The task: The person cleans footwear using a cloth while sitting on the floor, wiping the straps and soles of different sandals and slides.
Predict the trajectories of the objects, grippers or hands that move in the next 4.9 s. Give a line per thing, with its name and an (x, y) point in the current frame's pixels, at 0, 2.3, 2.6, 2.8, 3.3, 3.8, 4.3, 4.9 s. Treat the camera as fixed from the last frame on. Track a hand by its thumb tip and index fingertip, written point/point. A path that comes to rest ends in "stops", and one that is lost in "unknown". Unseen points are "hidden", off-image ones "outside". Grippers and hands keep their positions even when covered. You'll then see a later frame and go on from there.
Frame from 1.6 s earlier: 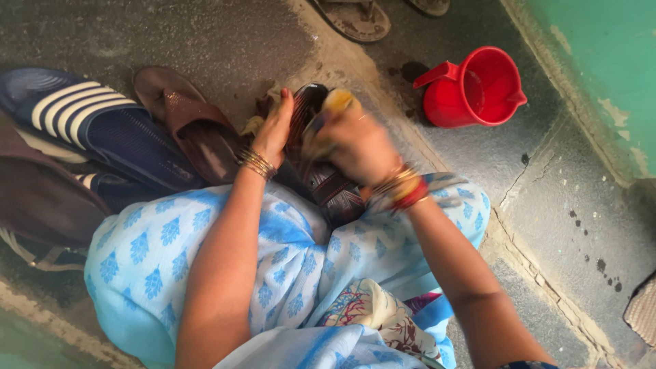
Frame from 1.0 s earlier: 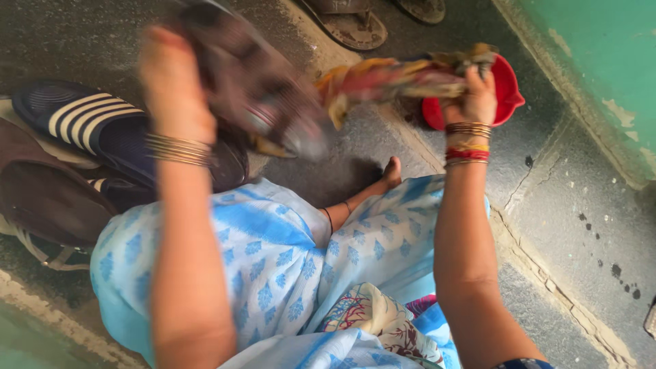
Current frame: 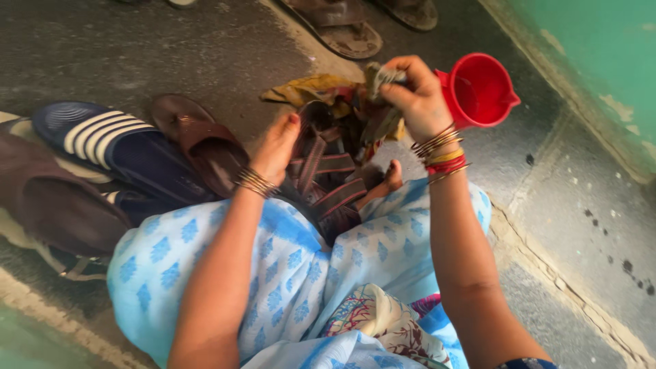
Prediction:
brown sandal with red-striped straps: (323, 172) (333, 163) (330, 168) (324, 162) (329, 176) (333, 160) (325, 159) (325, 162)
yellow patterned cloth: (354, 100) (337, 106) (338, 105) (357, 105) (326, 99) (351, 107) (336, 98) (343, 102)
left hand: (291, 118)/(302, 114) (137, 60)/(96, 48) (281, 121)/(297, 109) (287, 125)/(297, 117) (280, 125)/(312, 123) (292, 126)/(300, 118) (289, 128)/(304, 121) (287, 130)/(297, 122)
right hand: (384, 90)/(385, 72) (339, 126)/(341, 100) (340, 122)/(343, 99) (382, 82)/(374, 79) (315, 126)/(310, 115) (374, 140)/(374, 134) (361, 130)/(358, 119) (332, 141)/(335, 135)

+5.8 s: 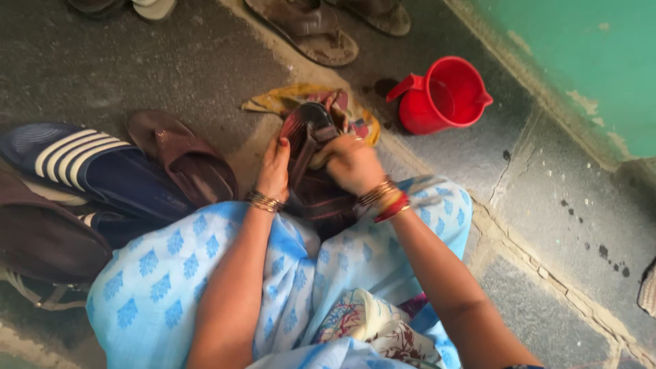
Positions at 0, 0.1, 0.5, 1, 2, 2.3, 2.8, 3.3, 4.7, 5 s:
brown sandal with red-striped straps: (316, 172) (316, 170) (323, 172) (317, 170) (240, 115) (278, 136) (260, 137) (234, 113) (281, 162) (280, 168)
yellow patterned cloth: (333, 111) (334, 115) (304, 103) (323, 107) (318, 150) (329, 146) (319, 147) (315, 138) (310, 156) (294, 167)
left hand: (281, 137)/(290, 126) (284, 138)/(292, 126) (285, 141)/(293, 128) (278, 140)/(287, 132) (182, 110)/(236, 85) (217, 133)/(276, 129) (198, 127)/(255, 106) (191, 113)/(231, 94) (235, 116)/(266, 107) (243, 108)/(276, 108)
right hand: (336, 161)/(330, 151) (350, 145)/(344, 137) (330, 118)/(318, 113) (348, 137)/(353, 125) (308, 229)/(297, 193) (276, 219)/(273, 161) (277, 241)/(256, 174) (250, 216)/(257, 146) (273, 105)/(245, 76) (268, 141)/(255, 107)

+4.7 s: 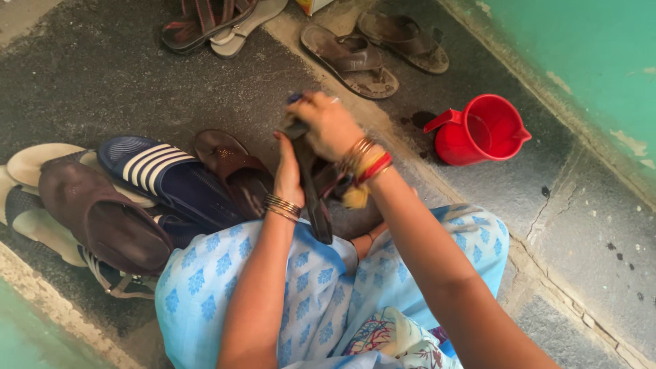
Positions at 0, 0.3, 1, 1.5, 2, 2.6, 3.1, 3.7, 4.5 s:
brown sandal with red-striped straps: (316, 179) (314, 185) (299, 165) (295, 168) (285, 159) (309, 128) (301, 145) (291, 127) (327, 135)
yellow patterned cloth: (343, 174) (328, 184) (335, 161) (326, 142) (331, 146) (352, 159) (351, 155) (345, 145) (343, 126)
left hand: (280, 135)/(307, 130) (287, 129)/(316, 131) (278, 123)/(297, 132) (262, 123)/(288, 122) (253, 120)/(276, 117) (282, 141)/(318, 139) (273, 145)/(306, 149) (283, 155)/(305, 145) (315, 168)/(326, 164)
right hand: (314, 128)/(293, 102) (307, 159)/(299, 129) (330, 223)/(308, 207) (310, 179)/(292, 171) (314, 189)/(294, 179) (317, 198)/(299, 174) (327, 201)/(306, 183) (342, 163)/(342, 144) (353, 126)/(359, 116)

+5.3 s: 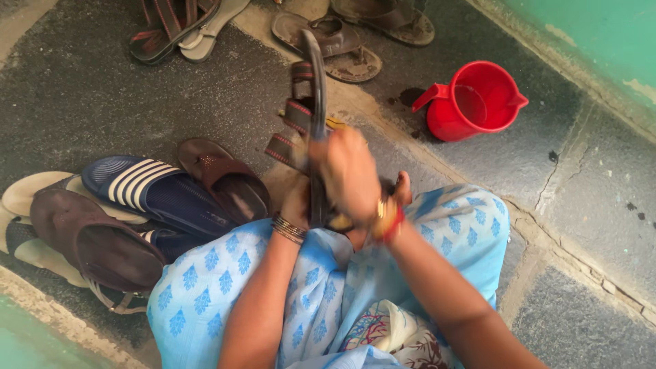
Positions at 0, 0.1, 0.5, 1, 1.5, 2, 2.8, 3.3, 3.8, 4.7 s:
brown sandal with red-striped straps: (305, 128) (306, 138) (308, 125) (332, 142) (320, 181) (307, 173) (298, 153) (311, 177) (307, 174) (293, 171)
yellow patterned cloth: (330, 138) (319, 127) (340, 161) (372, 126) (349, 138) (330, 150) (349, 157) (356, 165) (338, 142) (353, 159)
left hand: (307, 173)/(325, 178) (306, 171)/(324, 179) (309, 172)/(320, 164) (312, 184)/(306, 160) (275, 174)/(305, 163) (269, 171)/(291, 149) (271, 167)/(291, 158) (286, 170)/(298, 168) (276, 175)/(288, 165) (271, 171)/(283, 165)
right hand: (321, 163)/(314, 152) (315, 122)/(312, 112) (322, 201)/(321, 187) (373, 80)/(382, 63) (345, 107)/(350, 88) (316, 131)/(316, 123) (304, 184)/(294, 174) (312, 169)/(300, 162) (325, 116)/(323, 95) (300, 159)/(292, 146)

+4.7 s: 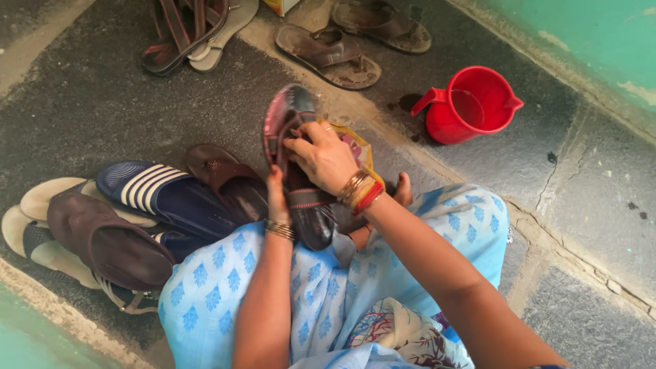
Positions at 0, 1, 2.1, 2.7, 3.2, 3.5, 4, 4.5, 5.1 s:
brown sandal with red-striped straps: (295, 169) (273, 161) (282, 145) (279, 146) (305, 148) (292, 147) (281, 139) (295, 153) (282, 149)
yellow patterned cloth: (352, 154) (348, 150) (333, 141) (341, 153) (335, 152) (349, 160) (329, 142) (368, 153) (324, 148)
left hand: (274, 170)/(285, 164) (235, 164)/(268, 139) (270, 155)/(285, 156) (258, 161)/(289, 149) (274, 157)/(289, 144) (273, 158)/(281, 150) (257, 159)/(277, 145) (264, 159)/(289, 147) (256, 155)/(279, 146)
right hand: (300, 154)/(292, 141) (299, 151)/(295, 133) (308, 160)/(307, 152) (295, 194)/(288, 184) (335, 146)/(335, 138) (311, 202)/(307, 193) (307, 180)/(292, 157) (397, 120)/(393, 108) (320, 188)/(320, 169)

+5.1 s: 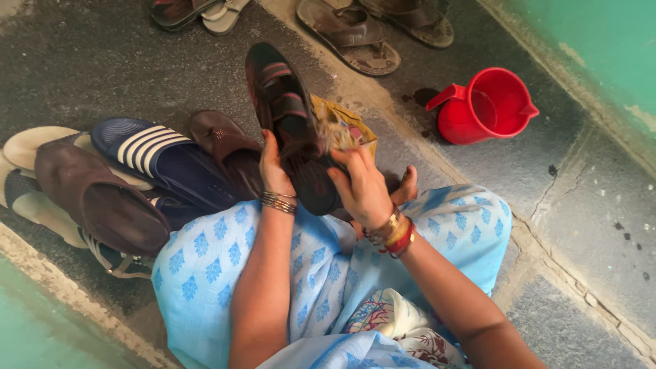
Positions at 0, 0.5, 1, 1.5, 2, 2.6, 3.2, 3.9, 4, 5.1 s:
brown sandal with red-striped straps: (292, 128) (327, 124) (289, 106) (294, 115) (306, 117) (305, 124) (310, 123) (315, 134) (306, 135) (307, 146)
yellow patterned cloth: (343, 133) (361, 155) (348, 148) (338, 137) (348, 133) (343, 132) (380, 148) (358, 136) (358, 138) (352, 134)
left hand: (264, 131)/(288, 124) (275, 131)/(318, 128) (266, 131)/(291, 122) (267, 132)/(290, 121) (282, 135)/(316, 126) (287, 139)/(302, 129) (287, 144)/(304, 142) (301, 145)/(311, 131) (275, 148)/(276, 114) (267, 133)/(287, 126)
right hand: (333, 175)/(336, 154) (330, 189)/(319, 179) (330, 194)/(319, 181) (319, 153)/(321, 134) (315, 149)/(306, 123) (316, 154)/(307, 134) (396, 113)/(404, 87) (335, 157)/(325, 131) (326, 177)/(310, 149) (346, 179)/(332, 166)

